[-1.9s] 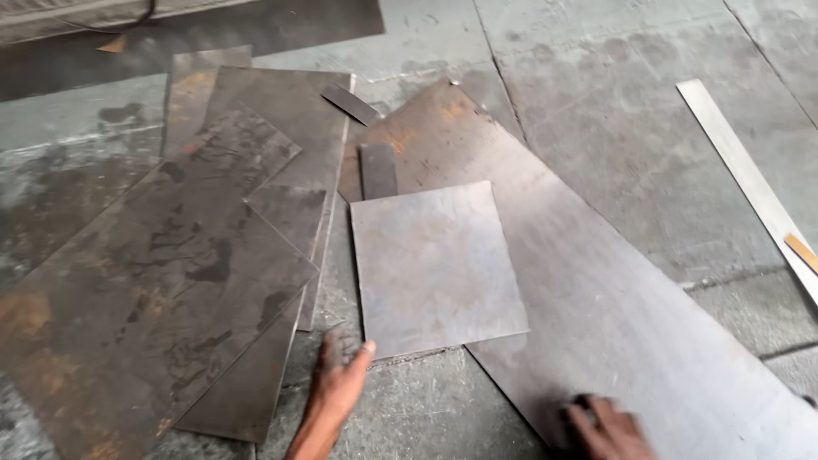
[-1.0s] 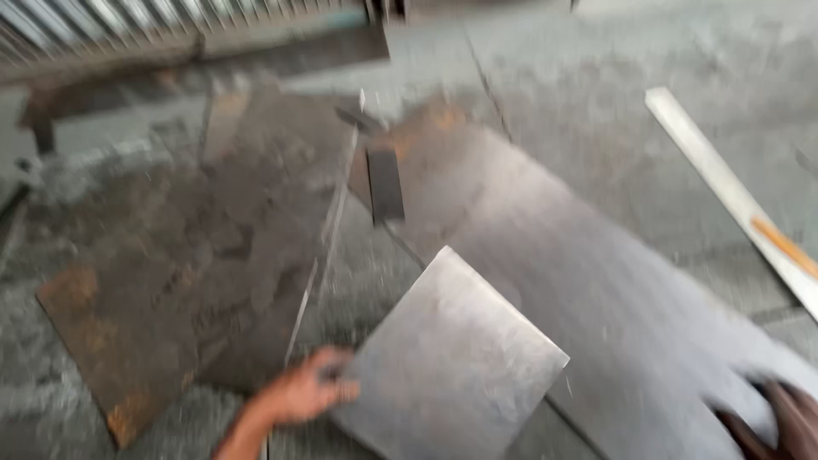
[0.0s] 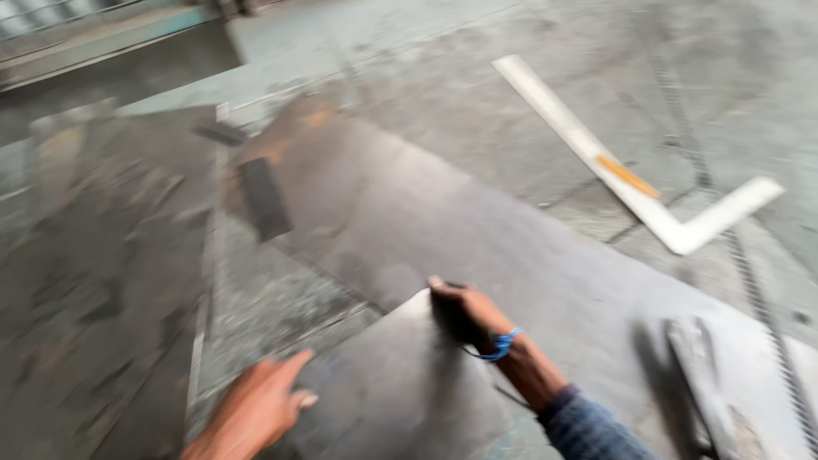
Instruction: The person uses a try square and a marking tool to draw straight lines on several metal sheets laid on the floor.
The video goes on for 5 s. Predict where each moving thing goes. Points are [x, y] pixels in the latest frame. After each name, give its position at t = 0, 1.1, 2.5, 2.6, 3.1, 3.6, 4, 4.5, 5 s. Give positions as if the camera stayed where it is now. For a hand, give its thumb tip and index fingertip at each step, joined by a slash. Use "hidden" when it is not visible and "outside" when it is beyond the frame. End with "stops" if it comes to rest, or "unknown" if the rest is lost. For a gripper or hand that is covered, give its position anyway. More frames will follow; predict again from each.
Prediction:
small square metal sheet: [403, 390] [377, 379] [434, 395] [440, 367] [389, 368] [384, 400] [391, 342] [413, 391] [379, 446]
L-shaped steel try square: [607, 172] [607, 172] [501, 202] [563, 173] [569, 204] [564, 240] [583, 224] [538, 241] [476, 253]
flat orange marking tool: [628, 176] hidden [564, 196] [614, 163] [621, 206] [610, 243] [633, 230] [587, 239] [523, 242]
left hand: [306, 403]/[302, 357] [312, 443]/[294, 445] [361, 395]/[358, 376] [374, 458]/[371, 426] [297, 371]/[287, 351] [359, 325]/[346, 309] [312, 369]/[309, 369] [423, 434]/[390, 355] [359, 450]/[383, 392]
right hand: [434, 283]/[433, 299] [541, 221]/[544, 209] [562, 228]/[564, 226] [603, 205]/[600, 209] [591, 235]/[592, 241] [593, 264]/[603, 262] [622, 253]/[626, 249] [585, 261]/[593, 260] [529, 271]/[523, 268]

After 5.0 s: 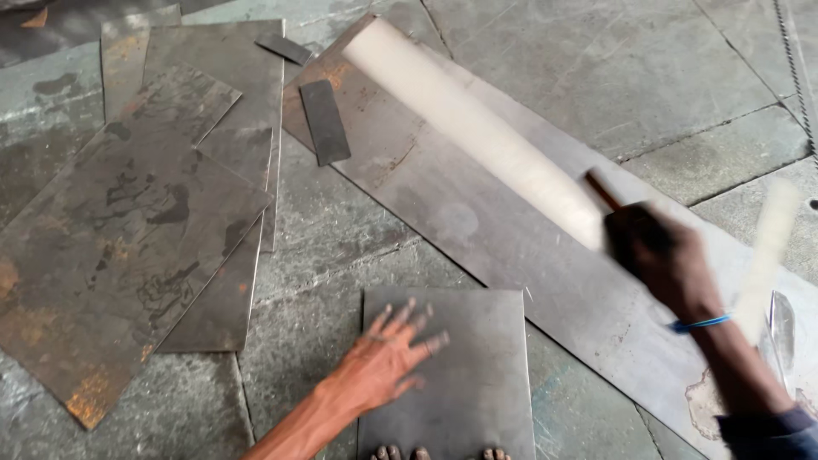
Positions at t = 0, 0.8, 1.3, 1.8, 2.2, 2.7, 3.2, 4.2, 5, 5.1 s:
L-shaped steel try square: [562, 204] [390, 308] [395, 310] [398, 317] [417, 307] [404, 313] stops
flat orange marking tool: [607, 199] [551, 323] [536, 332] [591, 339] [556, 314] [548, 345] [547, 358] [544, 354] [533, 356] [535, 355]
left hand: [418, 377]/[450, 329] [313, 330]/[321, 294] [327, 332]/[325, 301] [324, 339]/[319, 309] [335, 340]/[335, 309] [320, 343]/[319, 315] [323, 348]/[322, 318] [327, 348]/[326, 320] [329, 345]/[335, 315] [329, 346]/[334, 317]
right hand: [621, 230]/[613, 226] [553, 337]/[562, 329] [542, 348]/[555, 338] [590, 346]/[591, 330] [545, 338]/[561, 303] [560, 365]/[545, 332] [533, 360]/[536, 346] [540, 363]/[536, 342] [524, 361]/[524, 343] [524, 361]/[526, 344]

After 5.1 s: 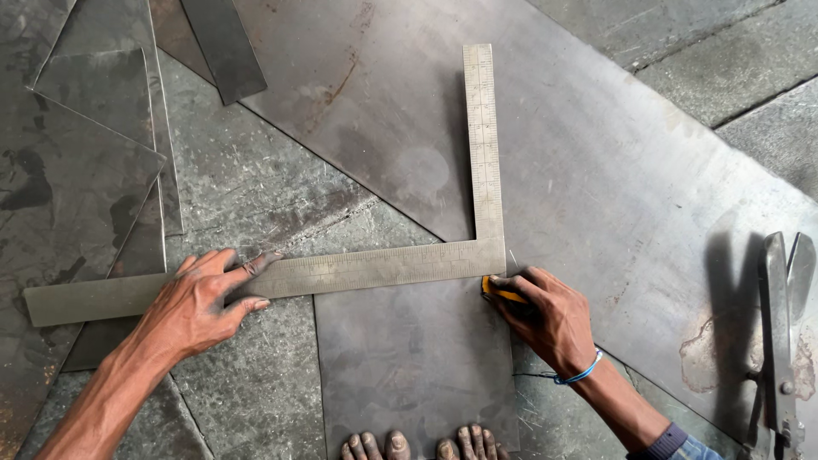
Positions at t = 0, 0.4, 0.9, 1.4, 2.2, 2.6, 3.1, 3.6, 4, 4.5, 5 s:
L-shaped steel try square: [345, 271] [344, 274] [347, 279] [342, 263] [343, 268] [345, 268] [346, 278] [341, 279] [330, 275] [302, 271] [309, 271]
flat orange marking tool: [509, 294] [505, 344] [514, 300] [563, 330] [515, 312] [484, 292] [489, 314] [483, 297] [492, 209] [458, 198] [465, 203]
left hand: [261, 305]/[263, 265] [258, 301]/[249, 267] [263, 309]/[263, 268] [254, 298]/[253, 257] [256, 303]/[254, 263] [257, 303]/[255, 260] [254, 312]/[243, 280] [244, 314]/[243, 272] [229, 310]/[234, 263] [204, 307]/[211, 262] [210, 309]/[214, 267]
right hand: [495, 301]/[498, 281] [504, 351]/[505, 330] [501, 306]/[509, 296] [548, 332]/[552, 318] [505, 323]/[503, 303] [472, 298]/[469, 277] [488, 343]/[484, 322] [478, 312]/[480, 300] [476, 245]/[486, 205] [443, 233]/[462, 210] [455, 235]/[469, 200]

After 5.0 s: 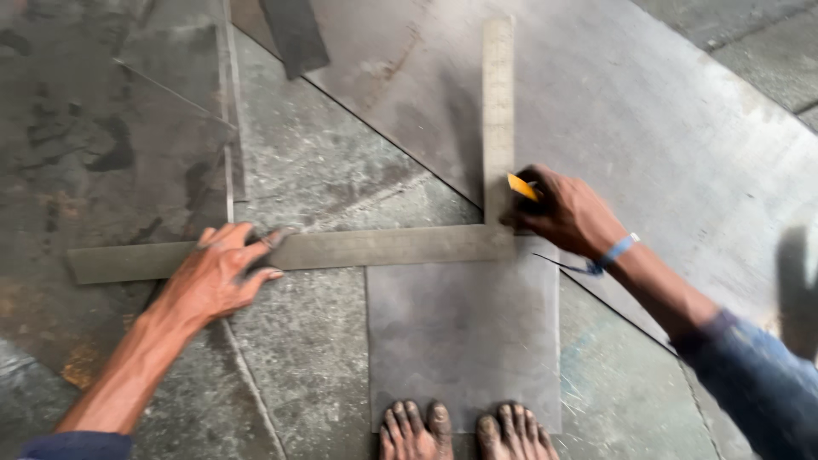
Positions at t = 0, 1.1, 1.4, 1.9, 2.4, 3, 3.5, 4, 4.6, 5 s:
small square metal sheet: [463, 332] [463, 332] [463, 332] [463, 332] [463, 332] [463, 332] [463, 332] [484, 299] [478, 188] [478, 188]
L-shaped steel try square: [364, 248] [368, 241] [376, 242] [370, 234] [376, 244] [382, 257] [384, 260] [241, 130] [449, 135] [451, 109]
flat orange marking tool: [523, 188] [422, 309] [427, 275] [429, 318] [406, 275] [411, 288] [413, 371] [497, 210] [576, 107] [632, 35]
left hand: [274, 277]/[279, 238] [271, 274]/[278, 228] [275, 281]/[281, 236] [267, 272]/[273, 225] [278, 276]/[286, 230] [281, 284]/[289, 239] [291, 288]/[293, 249] [204, 298]/[172, 282] [352, 200]/[327, 166] [417, 144]/[417, 85]
right hand: [511, 220]/[528, 185] [429, 327]/[433, 315] [430, 298]/[427, 281] [424, 340]/[437, 332] [405, 286]/[403, 267] [420, 303]/[405, 281] [417, 384]/[407, 363] [511, 216]/[508, 194] [677, 69]/[674, 22] [612, 78]/[626, 51]

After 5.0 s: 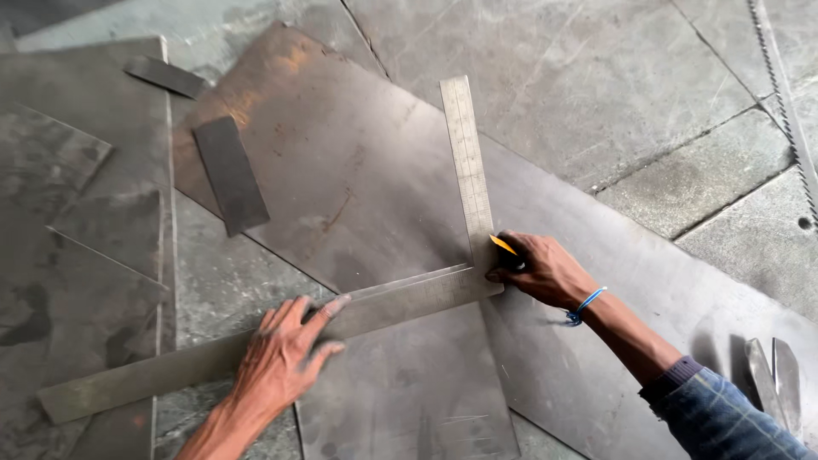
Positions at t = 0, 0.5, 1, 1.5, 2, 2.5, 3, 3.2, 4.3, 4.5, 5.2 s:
L-shaped steel try square: [364, 313] [359, 314] [365, 310] [360, 312] [362, 315] [358, 318] [359, 308] [358, 312] [309, 335] [335, 335] [308, 348]
flat orange marking tool: [504, 245] [566, 270] [585, 300] [532, 321] [488, 327] [485, 336] [499, 358] [531, 247] [453, 263] [456, 269] [440, 312]
left hand: [334, 349]/[332, 296] [337, 343]/[344, 289] [341, 340]/[349, 288] [337, 343]/[344, 291] [339, 345]/[347, 294] [336, 344]/[347, 295] [336, 337]/[342, 288] [334, 347]/[348, 297] [282, 369]/[286, 315] [284, 373]/[289, 319] [234, 383]/[221, 334]
right hand: [496, 278]/[503, 255] [549, 278]/[551, 255] [581, 309]/[573, 285] [529, 328]/[522, 306] [483, 339]/[475, 313] [491, 370]/[487, 347] [494, 350]/[506, 342] [521, 287]/[528, 244] [456, 297]/[457, 268] [458, 302]/[458, 270] [454, 307]/[455, 309]

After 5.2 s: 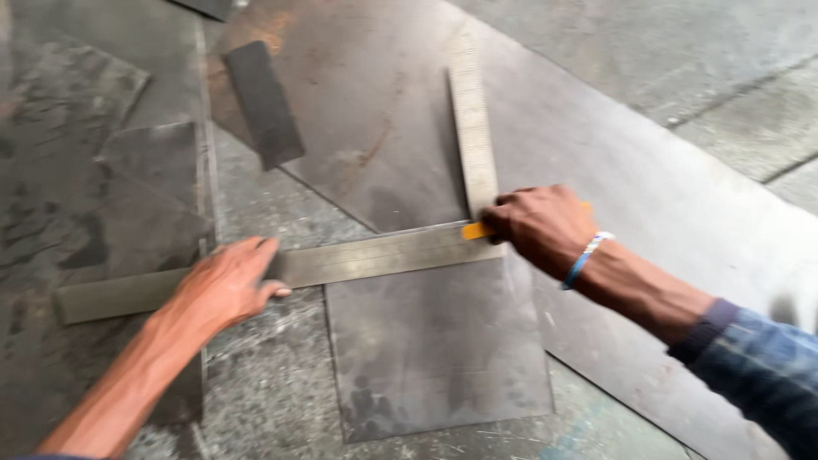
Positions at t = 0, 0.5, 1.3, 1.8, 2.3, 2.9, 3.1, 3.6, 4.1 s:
L-shaped steel try square: [355, 259] [360, 257] [379, 249] [379, 255] [379, 252] [381, 247] [383, 251] [380, 257] [380, 239]
flat orange marking tool: [486, 229] [485, 230] [395, 279] [404, 288] [395, 279] [375, 282] [372, 285] [399, 390] [369, 270]
left hand: [287, 291]/[273, 246] [294, 283]/[276, 256] [314, 274]/[293, 256] [308, 274]/[296, 265] [314, 272]/[296, 266] [300, 252]/[295, 264] [305, 256]/[295, 266] [306, 272]/[297, 261] [300, 244]/[291, 252]
right hand: [500, 224]/[501, 226] [501, 224]/[504, 226] [394, 289]/[394, 268] [412, 310]/[408, 291] [388, 288]/[395, 275] [373, 296]/[363, 277] [373, 297]/[366, 277] [405, 349]/[409, 339] [369, 283]/[364, 261]

